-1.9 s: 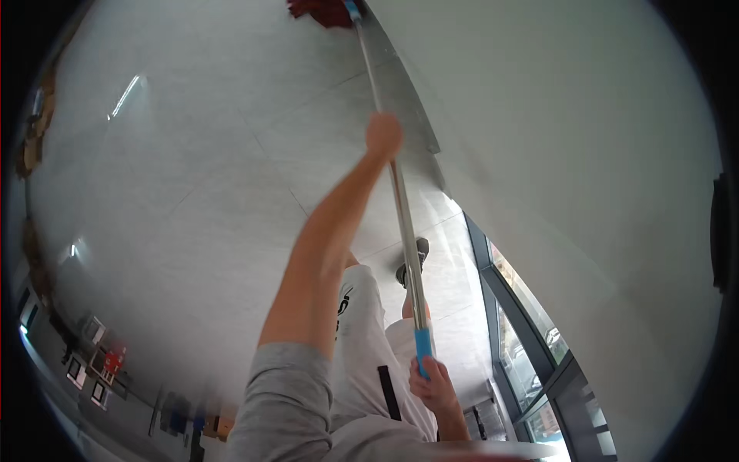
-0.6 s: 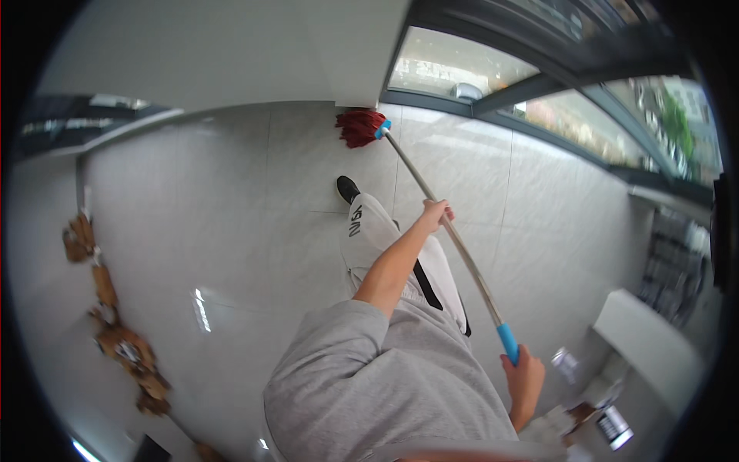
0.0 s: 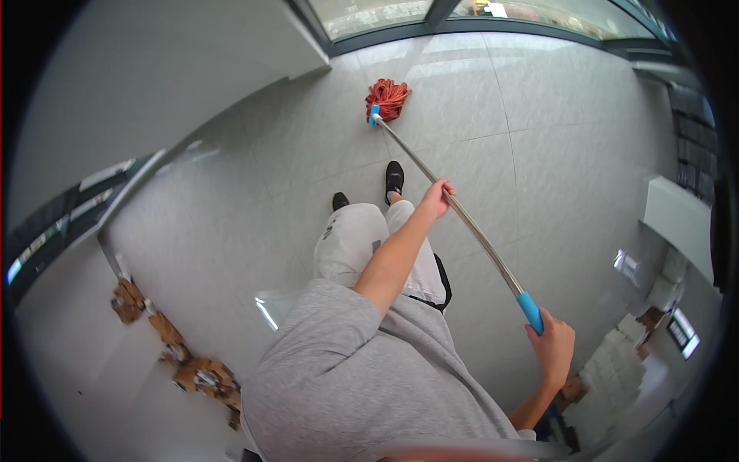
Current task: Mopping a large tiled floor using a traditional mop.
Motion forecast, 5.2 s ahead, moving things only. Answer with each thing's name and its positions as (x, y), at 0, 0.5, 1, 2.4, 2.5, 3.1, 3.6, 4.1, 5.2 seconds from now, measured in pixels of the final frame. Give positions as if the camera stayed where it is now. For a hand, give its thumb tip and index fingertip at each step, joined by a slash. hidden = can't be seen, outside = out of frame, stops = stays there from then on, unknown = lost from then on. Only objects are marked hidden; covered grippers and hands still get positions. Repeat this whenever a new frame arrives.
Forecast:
red string mop with metal handle: (432, 178) (300, 215) (190, 231) (105, 239) (103, 240) (125, 247) (137, 255) (119, 241) (83, 257)
left hand: (446, 178)/(445, 182) (330, 198)/(333, 198) (211, 215)/(217, 214) (118, 234)/(121, 235) (117, 233)/(122, 232) (151, 229)/(154, 236) (172, 257)/(176, 255) (137, 231)/(139, 230) (88, 248)/(89, 249)
right hand: (530, 327)/(543, 312) (398, 288)/(405, 270) (209, 255)/(212, 244) (105, 264)/(106, 260) (101, 267)/(103, 265) (111, 303)/(110, 295) (118, 344)/(113, 334) (99, 280)/(97, 270) (77, 263)/(76, 260)

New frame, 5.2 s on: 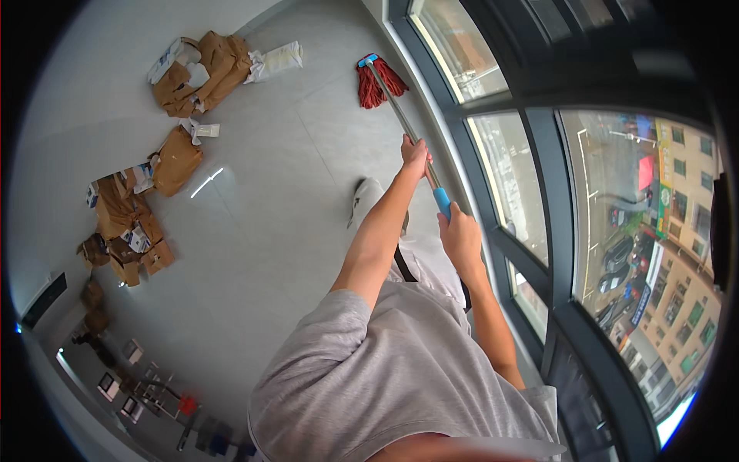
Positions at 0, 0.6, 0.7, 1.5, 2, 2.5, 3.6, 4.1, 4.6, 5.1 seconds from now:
red string mop with metal handle: (409, 131) outside outside (367, 153) (376, 309) (278, 128) (262, 134) (329, 334) (387, 371) (423, 388)
left hand: (423, 142)/(418, 137) outside outside (379, 197)/(368, 203) (379, 320)/(382, 316) (311, 169)/(307, 166) (285, 137)/(286, 143) (336, 303)/(334, 306) (369, 350)/(376, 345) (408, 375)/(409, 373)
right hand: (442, 216)/(452, 212) outside/(330, 4) outside (356, 320)/(373, 314) (319, 397)/(340, 402) (194, 220)/(215, 211) (232, 249)/(244, 247) (283, 390)/(287, 392) (365, 375)/(370, 376) (406, 393)/(409, 392)

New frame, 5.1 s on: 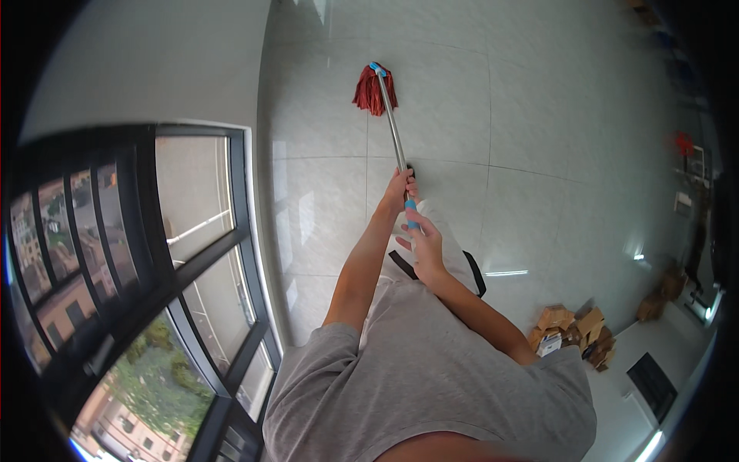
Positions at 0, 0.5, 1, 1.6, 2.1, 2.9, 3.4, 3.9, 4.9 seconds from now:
red string mop with metal handle: (396, 139) (411, 2) outside outside hidden hidden hidden hidden hidden
left hand: (411, 167)/(406, 172) (419, 33)/(416, 38) outside outside outside unknown
right hand: (408, 228)/(405, 215) (431, 42)/(428, 38) outside outside unknown

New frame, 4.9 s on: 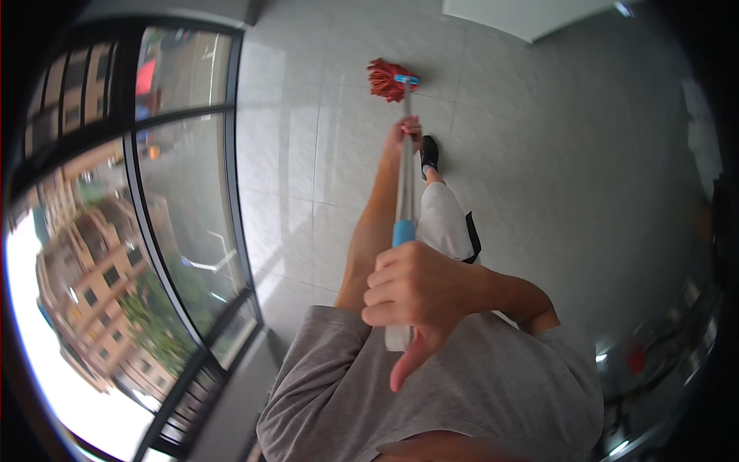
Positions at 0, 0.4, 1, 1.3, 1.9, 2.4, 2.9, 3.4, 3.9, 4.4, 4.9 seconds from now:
red string mop with metal handle: (408, 144) (356, 279) (335, 337) (321, 349) (324, 376) (327, 395) (319, 404) (314, 406) (317, 415) (322, 425) (326, 431)
left hand: (411, 114)/(411, 116) (383, 212)/(384, 217) (338, 310)/(339, 309) (320, 336)/(321, 332) (320, 362)/(323, 362) (322, 386)/(324, 384) (312, 398)/(313, 396) (303, 403)/(302, 401) (323, 408)/(323, 405) (362, 423)/(364, 421) (355, 431)/(356, 428)
right hand: (389, 373)/(404, 315) (363, 402)/(371, 397) (328, 362)/(321, 357) (298, 355)/(297, 349) (313, 385)/(316, 383) (320, 405)/(323, 401) (313, 411)/(316, 408) (301, 413)/(301, 412) (304, 418)/(305, 417) (317, 424)/(318, 423) (324, 431)/(324, 430)

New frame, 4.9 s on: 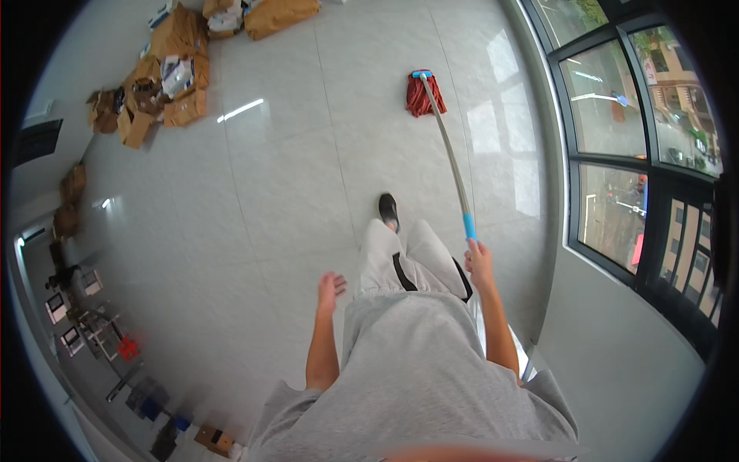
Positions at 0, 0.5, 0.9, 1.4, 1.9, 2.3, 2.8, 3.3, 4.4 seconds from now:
red string mop with metal handle: (449, 150) (426, 6) outside outside outside (304, 31) (305, 276) (373, 417) outside
left hand: (331, 275)/(334, 273) (283, 137)/(285, 143) (273, 35)/(278, 44) outside outside (333, 47)/(327, 44) (338, 240)/(337, 238) (378, 385)/(375, 386) (391, 455)/(392, 453)
right hand: (471, 241)/(468, 245) (456, 58)/(456, 67) outside outside outside (223, 31)/(208, 43) (179, 320)/(171, 329) (335, 445)/(331, 448) outside

